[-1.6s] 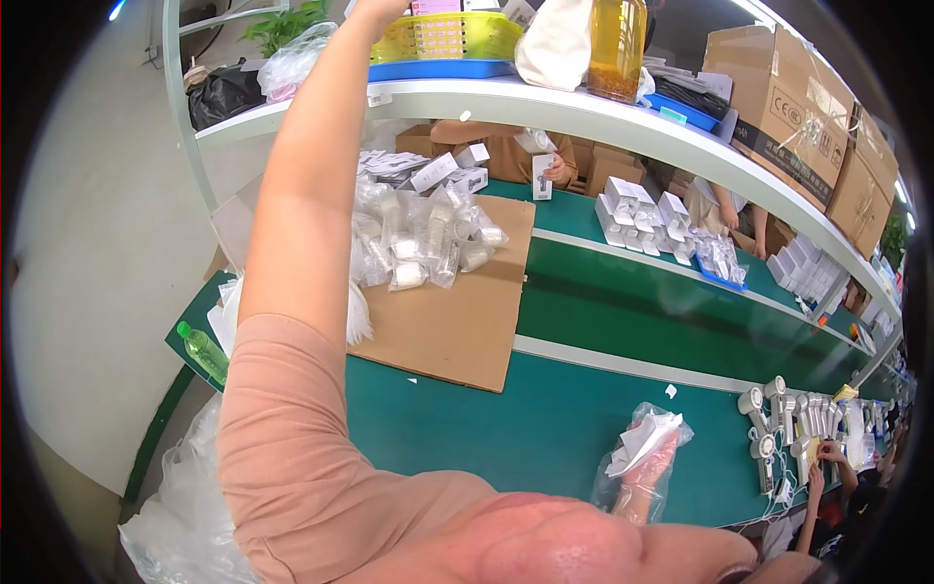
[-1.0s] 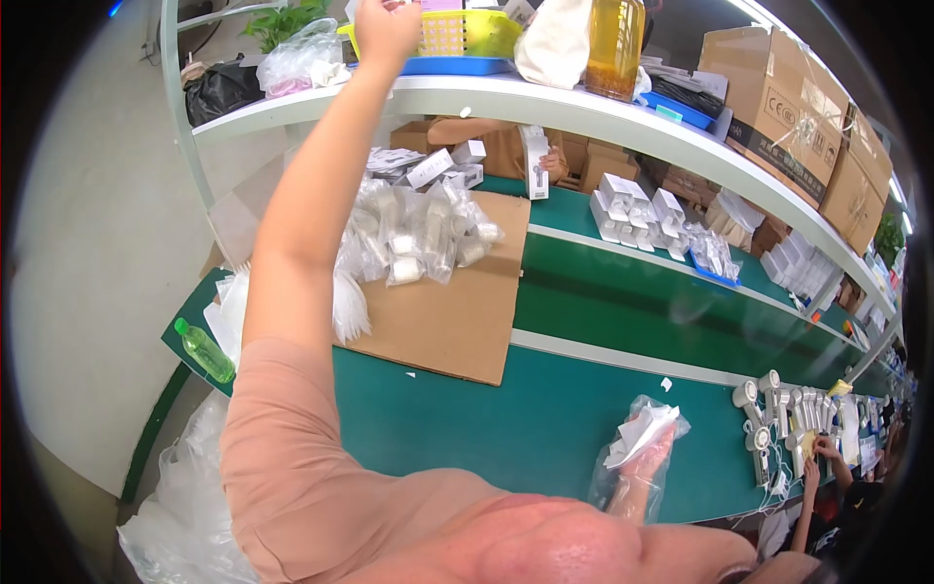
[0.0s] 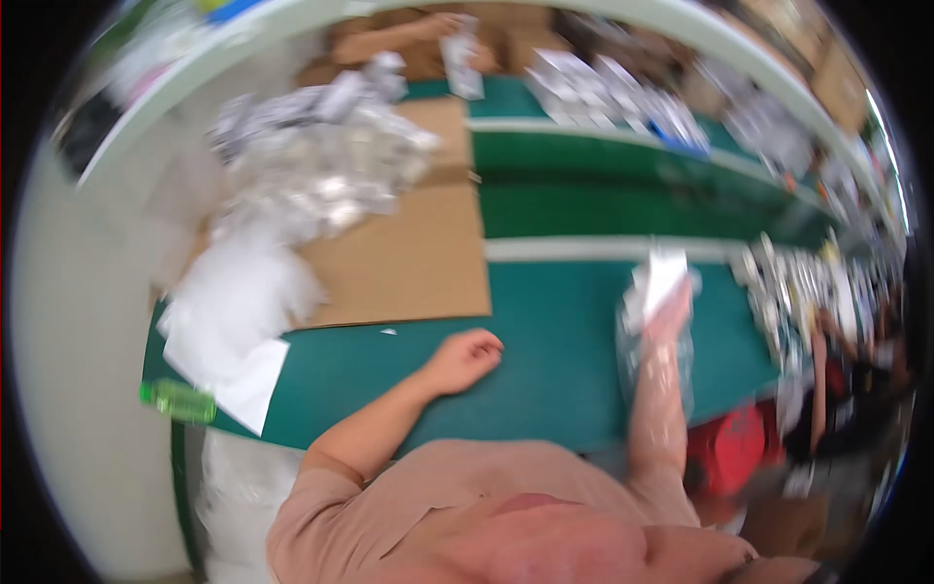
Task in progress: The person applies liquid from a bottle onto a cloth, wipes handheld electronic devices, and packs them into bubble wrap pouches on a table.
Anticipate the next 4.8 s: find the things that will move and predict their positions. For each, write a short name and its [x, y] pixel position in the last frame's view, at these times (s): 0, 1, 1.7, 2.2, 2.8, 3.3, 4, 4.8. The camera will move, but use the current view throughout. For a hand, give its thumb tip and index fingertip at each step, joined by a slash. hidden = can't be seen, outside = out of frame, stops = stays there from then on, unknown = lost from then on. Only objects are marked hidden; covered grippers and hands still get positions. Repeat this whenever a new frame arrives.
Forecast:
white wiping cloth: [661, 282] [642, 287] [621, 279] [630, 276] [632, 256] [613, 265] [628, 284] [591, 300]
right hand: [688, 278]/[666, 258] [679, 280]/[653, 263] [675, 272]/[639, 249] [682, 273]/[655, 250] [700, 279]/[654, 244] [676, 266]/[662, 266] [651, 260]/[649, 248] [630, 292]/[626, 282]

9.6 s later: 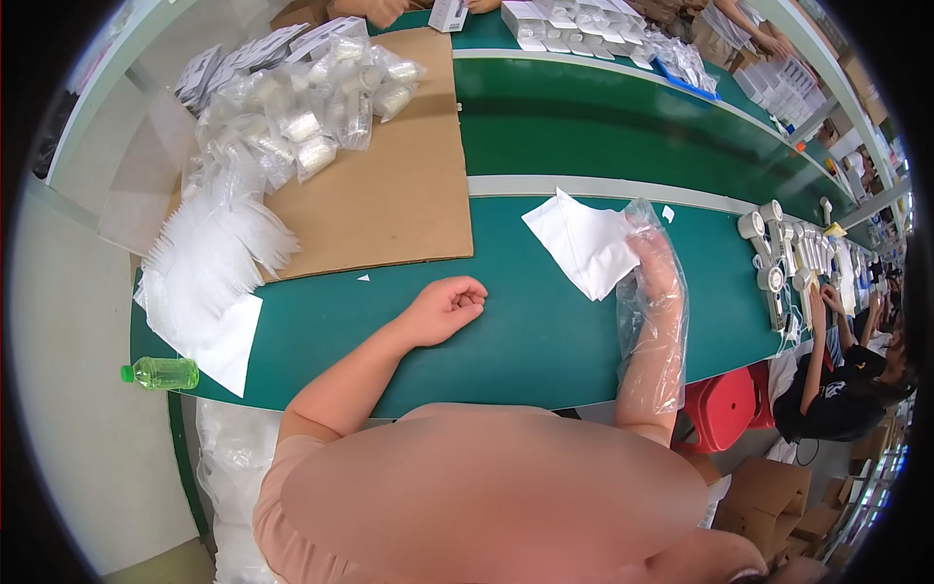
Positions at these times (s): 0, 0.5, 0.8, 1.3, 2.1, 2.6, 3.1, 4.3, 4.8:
white wiping cloth: [584, 242] [584, 242] [584, 242] [584, 242] [584, 242] [571, 239] [586, 225] stops
right hand: [630, 238]/[627, 219] [630, 237]/[626, 219] [632, 237]/[624, 220] [711, 229]/[689, 227] [615, 249]/[630, 236] [605, 250]/[619, 229] [629, 208]/[628, 206] [623, 215]/[619, 202] [626, 211]/[616, 209]

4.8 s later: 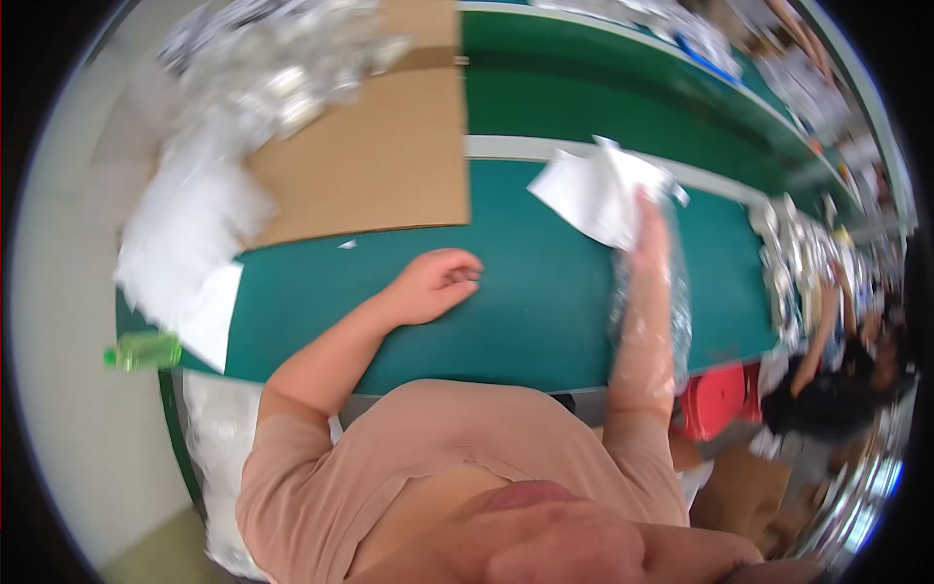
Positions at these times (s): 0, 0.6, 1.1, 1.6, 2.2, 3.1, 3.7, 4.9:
white wiping cloth: [598, 193] [640, 190] [619, 191] [612, 191] stops
fanned stack of bubble wrap pouches: [187, 226] [187, 226] [187, 226] [183, 212] [173, 202] [175, 214] [170, 222] [182, 216]
left hand: [471, 289]/[476, 276] [471, 291]/[474, 279] [458, 283]/[463, 271] [224, 209]/[216, 177] [193, 157]/[162, 150] [211, 199]/[194, 210] [201, 209]/[206, 215] [478, 287]/[484, 279]
right hand: [640, 188]/[628, 184] [663, 195]/[646, 179] [639, 184]/[625, 177] stops

